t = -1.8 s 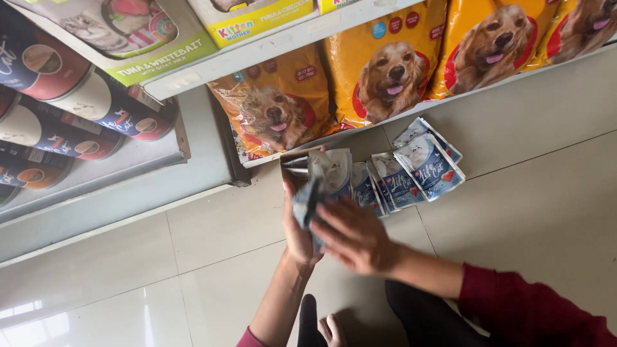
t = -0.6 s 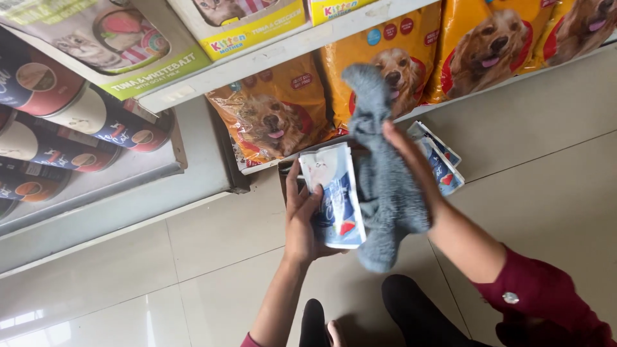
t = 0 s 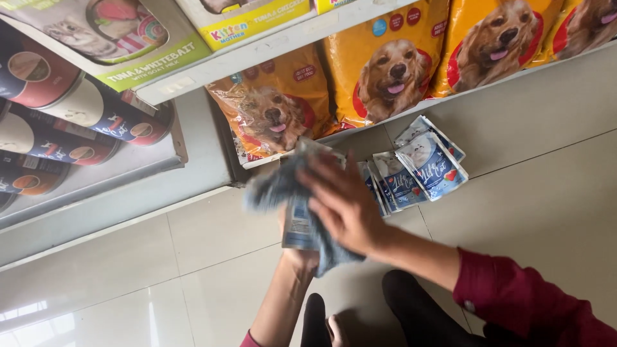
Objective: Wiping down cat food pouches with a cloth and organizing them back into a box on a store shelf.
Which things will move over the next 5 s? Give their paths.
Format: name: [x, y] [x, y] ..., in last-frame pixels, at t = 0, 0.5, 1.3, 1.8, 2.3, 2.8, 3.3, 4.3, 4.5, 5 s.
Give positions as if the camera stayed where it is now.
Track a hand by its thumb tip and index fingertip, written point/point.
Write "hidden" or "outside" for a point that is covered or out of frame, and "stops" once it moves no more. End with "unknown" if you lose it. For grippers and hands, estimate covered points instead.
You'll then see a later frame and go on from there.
blue-grey cloth: [294, 193] [295, 214] [369, 233] [407, 172] [417, 175] [429, 173] [429, 173] [378, 187] [375, 180] [359, 197]
blue and white cat food pouch: [307, 198] [320, 182] [291, 189] [301, 178] [324, 180] [320, 177] [307, 184] stops
blue and white cat food pouch: [398, 180] [398, 180] [398, 180] [398, 180] [398, 180] [398, 180] [398, 180] [394, 168] [354, 162] [344, 223]
left hand: [285, 191]/[311, 174] [300, 206]/[318, 184] [300, 177]/[260, 145] [304, 175]/[300, 164] [321, 184]/[315, 176] [296, 178]/[299, 174] [327, 192]/[330, 171] [312, 202]/[284, 182] [328, 194]/[305, 169] [325, 207]/[350, 198]
right hand: [311, 202]/[303, 173] [319, 226]/[309, 194] [341, 212]/[342, 197] [404, 157]/[405, 145] [414, 160]/[415, 148] [427, 157]/[429, 146] [424, 159]/[426, 150] [377, 203]/[374, 183] [378, 207]/[382, 185] [348, 180]/[351, 150]

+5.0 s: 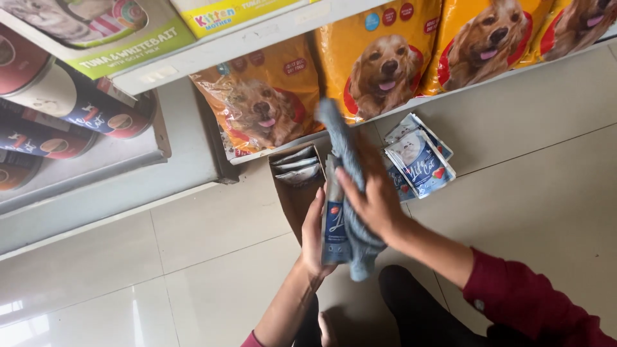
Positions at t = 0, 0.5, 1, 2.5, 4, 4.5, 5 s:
blue-grey cloth: [351, 188] [333, 185] [329, 137] [312, 204] [373, 157] [354, 178] [370, 195]
blue and white cat food pouch: [336, 214] [321, 217] [338, 185] [305, 225] [366, 210] [344, 211] [374, 242]
left hand: [316, 198]/[342, 188] [307, 192]/[334, 185] [313, 123]/[369, 121] [287, 198]/[303, 166] [319, 180]/[342, 140] [305, 192]/[342, 161] [319, 195]/[353, 160]
right hand: [340, 170]/[343, 139] [324, 182]/[324, 147] [336, 171]/[313, 111] [290, 186]/[269, 163] [366, 151]/[360, 128] [328, 160]/[324, 132] [330, 154]/[327, 136]

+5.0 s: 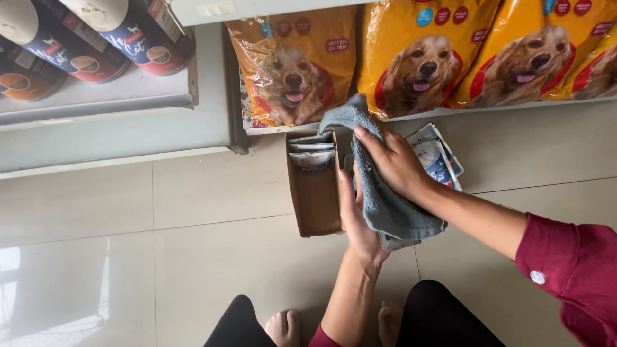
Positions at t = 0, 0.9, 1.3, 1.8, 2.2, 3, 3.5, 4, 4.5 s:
blue-grey cloth: [386, 188] [366, 172] [325, 162] [392, 115] [444, 160] [402, 145] [377, 173] [389, 184] [392, 202]
blue and white cat food pouch: [388, 227] [315, 154] [309, 163] [317, 164] stops
blue and white cat food pouch: hidden hidden [392, 189] [392, 189] [395, 175] [404, 198] [381, 208] [387, 202] [369, 191]
left hand: [337, 176]/[376, 151] [305, 174]/[316, 149] [302, 182]/[312, 162] [314, 177]/[304, 166] [406, 191]/[380, 166] [371, 185]/[397, 161] [346, 190]/[384, 167] [344, 189]/[384, 164] [377, 207]/[383, 168]
right hand: [357, 138]/[355, 123] [363, 170]/[356, 148] [331, 159]/[324, 145] [399, 94]/[400, 84] [456, 138]/[457, 132] [395, 179]/[395, 134] [373, 176]/[381, 133] [375, 152]/[378, 118] [384, 152]/[382, 118]

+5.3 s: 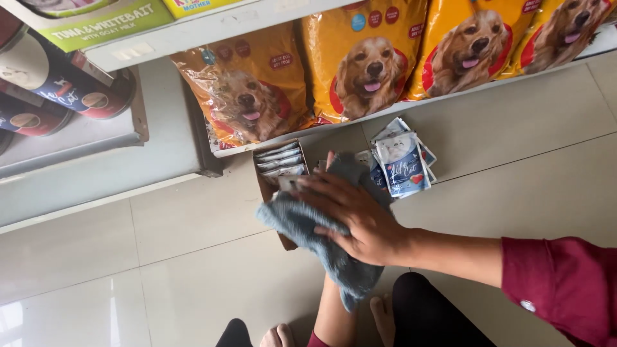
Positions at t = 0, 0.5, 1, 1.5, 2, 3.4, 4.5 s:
blue-grey cloth: [323, 231] [321, 201] [349, 208] [355, 218] [358, 185] [320, 183] [379, 150]
blue and white cat food pouch: [301, 188] [309, 215] [327, 208] [333, 198] [343, 200] [300, 187] [288, 184]
left hand: [325, 203]/[320, 160] [334, 194]/[345, 166] [339, 203]/[355, 183] [361, 219]/[343, 192] [366, 198]/[344, 183] [341, 224]/[329, 224] [277, 212]/[282, 209]
right hand: [317, 222]/[300, 186] [328, 202]/[319, 152] [347, 204]/[335, 163] [362, 208]/[349, 174] [353, 185]/[353, 167] [308, 171]/[310, 159] [381, 119]/[384, 122]

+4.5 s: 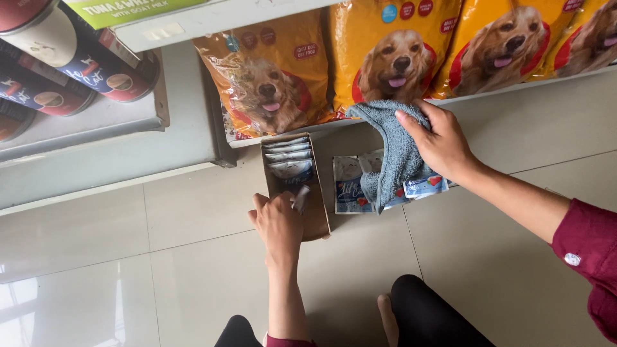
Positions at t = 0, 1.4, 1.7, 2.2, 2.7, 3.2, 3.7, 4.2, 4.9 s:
blue-grey cloth: [395, 149] [453, 162] [440, 168] [452, 180] [431, 167] [365, 174] [375, 205] [366, 174] [331, 196]
blue and white cat food pouch: [422, 178] [422, 178] [422, 178] [431, 174] [377, 190] [380, 213] [369, 220] [363, 220] [348, 234]
left hand: [288, 207]/[293, 205] [391, 205]/[392, 194] [413, 219]/[412, 211] [392, 205]/[389, 197] [356, 219]/[363, 182] [319, 212]/[363, 190] [330, 213]/[362, 204] [331, 213]/[353, 198] [323, 218]/[343, 199]
right hand: [399, 117]/[402, 121] [442, 138]/[445, 129] [421, 194]/[404, 142] [431, 168]/[430, 141] [427, 112]/[419, 110] [355, 184]/[354, 152] [343, 172]/[341, 143] [339, 175]/[333, 139] [321, 218]/[314, 181]

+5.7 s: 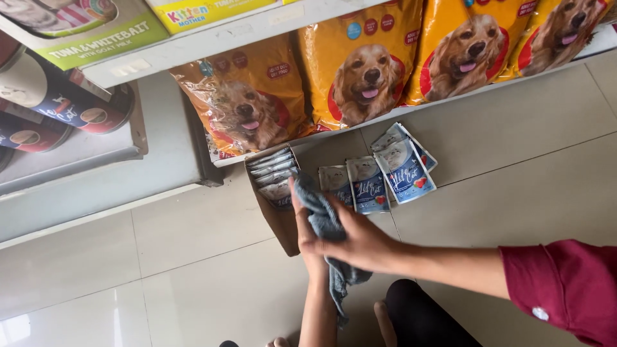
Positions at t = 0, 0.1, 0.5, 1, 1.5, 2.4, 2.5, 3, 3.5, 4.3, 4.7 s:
blue-grey cloth: [330, 236] [346, 233] [365, 240] [333, 219] [351, 243] [371, 199] [368, 204] [395, 182] [409, 207] [421, 222] [387, 188]
blue and white cat food pouch: [313, 217] [314, 193] [316, 205] [326, 185] [319, 196] [287, 186] [288, 187] [294, 193] [290, 200] stops
blue and white cat food pouch: [367, 185] [367, 185] [367, 185] [367, 185] [367, 185] [367, 185] [367, 185] [367, 185] [367, 185] [395, 175] [389, 168]
left hand: [304, 210]/[302, 186] [311, 209]/[304, 180] [287, 204]/[307, 185] [300, 214]/[321, 185] [318, 212]/[307, 183] [288, 191]/[279, 189] [292, 191]/[284, 185] [276, 193]/[280, 187] [383, 208]/[371, 182] [396, 192]/[387, 182] [369, 187]/[376, 175]
right hand: [306, 250]/[309, 197] [312, 227]/[313, 187] [336, 209]/[333, 200] [315, 261]/[293, 221] [330, 231]/[327, 215] [358, 201]/[361, 191] [359, 201]/[362, 194] [382, 175]/[384, 169] [384, 190]/[382, 171] [403, 201]/[402, 193] [377, 204]/[380, 168]

